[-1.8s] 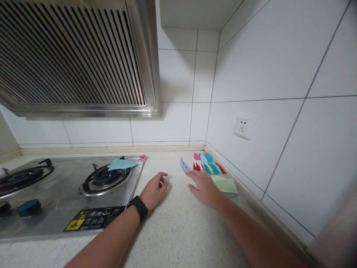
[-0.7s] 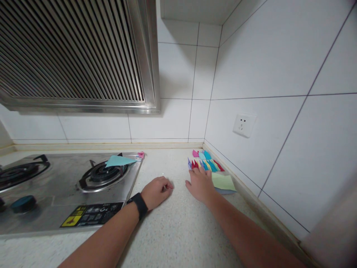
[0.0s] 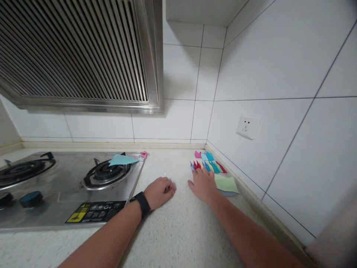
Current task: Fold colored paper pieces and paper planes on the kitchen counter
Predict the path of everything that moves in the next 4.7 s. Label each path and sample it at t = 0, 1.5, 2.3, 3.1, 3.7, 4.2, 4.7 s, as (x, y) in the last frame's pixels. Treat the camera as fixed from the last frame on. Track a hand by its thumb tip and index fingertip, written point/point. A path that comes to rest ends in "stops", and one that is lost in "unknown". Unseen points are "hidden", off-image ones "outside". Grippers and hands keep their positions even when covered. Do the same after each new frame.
pink folded paper piece: (143, 155) (147, 153) (153, 155) (179, 157) (180, 177) (180, 184) (182, 183)
left hand: (173, 191)/(175, 192) (148, 159)/(147, 159) (148, 161)/(152, 158) (167, 169)/(173, 160) (178, 184)/(178, 180) (176, 181)/(176, 186) (175, 181)/(176, 187)
right hand: (189, 180)/(193, 174) (181, 201)/(177, 195) (180, 201)/(176, 195) (181, 182)/(179, 176) (179, 182)/(180, 182) (179, 186)/(180, 187) (180, 186)/(181, 187)

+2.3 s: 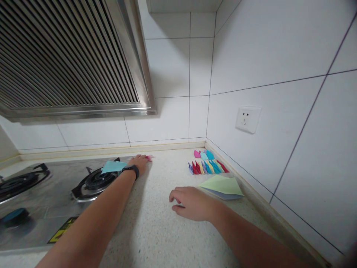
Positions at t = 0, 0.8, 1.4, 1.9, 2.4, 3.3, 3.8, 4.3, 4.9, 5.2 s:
pink folded paper piece: (148, 159) (169, 160) (168, 184) (167, 193) (171, 191) (170, 197) (169, 189) (167, 196) stops
left hand: (145, 165)/(148, 161) (160, 173)/(167, 163) (171, 190)/(172, 185) (168, 187)/(169, 193) (168, 187)/(170, 193) (170, 196)/(169, 201) (167, 186)/(167, 189) (171, 192)/(171, 197) stops
right hand: (175, 209)/(171, 202) (176, 186)/(174, 180) (172, 188)/(174, 187) (172, 193)/(174, 194) (174, 192)/(176, 192) (172, 195)/(174, 197) (175, 187)/(177, 190) (172, 193)/(175, 196) stops

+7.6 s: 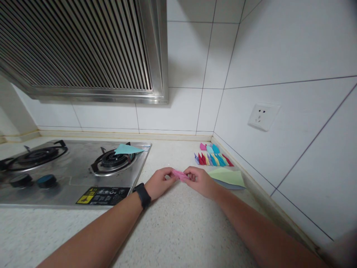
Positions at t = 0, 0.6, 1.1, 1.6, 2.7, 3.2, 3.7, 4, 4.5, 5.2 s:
pink folded paper piece: (180, 175) (177, 170) (179, 164) (202, 140) (204, 149) stops
left hand: (178, 177)/(179, 178) (176, 171)/(177, 175) (178, 163)/(178, 168) (200, 141)/(199, 144) (203, 149)/(202, 150) (204, 148)/(202, 147) (205, 146)/(201, 145) (203, 144)/(200, 143) (191, 149)/(192, 149) (182, 185)/(184, 187)
right hand: (183, 178)/(183, 178) (190, 171)/(187, 170) (193, 168)/(190, 168) (194, 167)/(190, 165) (192, 167)/(189, 164) (191, 167)/(189, 165) (190, 167)/(188, 166) (190, 167)/(187, 166) (189, 168)/(187, 167) (185, 178)/(183, 180)

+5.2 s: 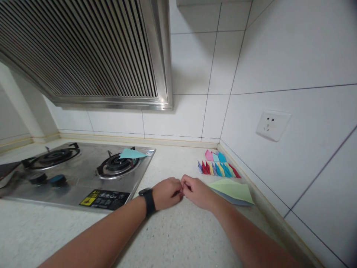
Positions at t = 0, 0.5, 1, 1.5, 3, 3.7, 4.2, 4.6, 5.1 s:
light blue paper plane: (132, 154) (132, 154) (134, 154) (175, 163) (187, 169) (190, 168) (189, 170) stops
left hand: (182, 196)/(184, 199) (133, 149)/(136, 145) (129, 153)/(131, 152) (164, 167)/(169, 165) (179, 182)/(177, 179) (181, 183)/(181, 186) (183, 188)/(180, 192) (185, 195)/(185, 198) (184, 197)/(184, 199)
right hand: (185, 189)/(183, 190) (185, 188)/(181, 190) (187, 186)/(184, 187) (190, 176)/(188, 171) (187, 178)/(187, 177) (183, 178)/(186, 179) stops

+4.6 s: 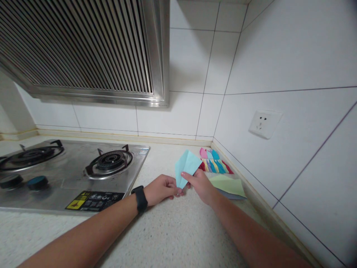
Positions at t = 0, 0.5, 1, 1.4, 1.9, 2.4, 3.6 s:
left hand: (183, 192)/(183, 195) (183, 193)/(182, 195) (181, 187)/(179, 189) (182, 187)/(183, 188) (181, 186)/(179, 191) (180, 183)/(175, 190) (170, 169)/(170, 172)
right hand: (182, 173)/(183, 177) (182, 173)/(183, 177) (183, 174)/(184, 173) (181, 174)/(182, 176) (180, 174)/(183, 176) (183, 172)/(187, 175) (196, 165)/(200, 157)

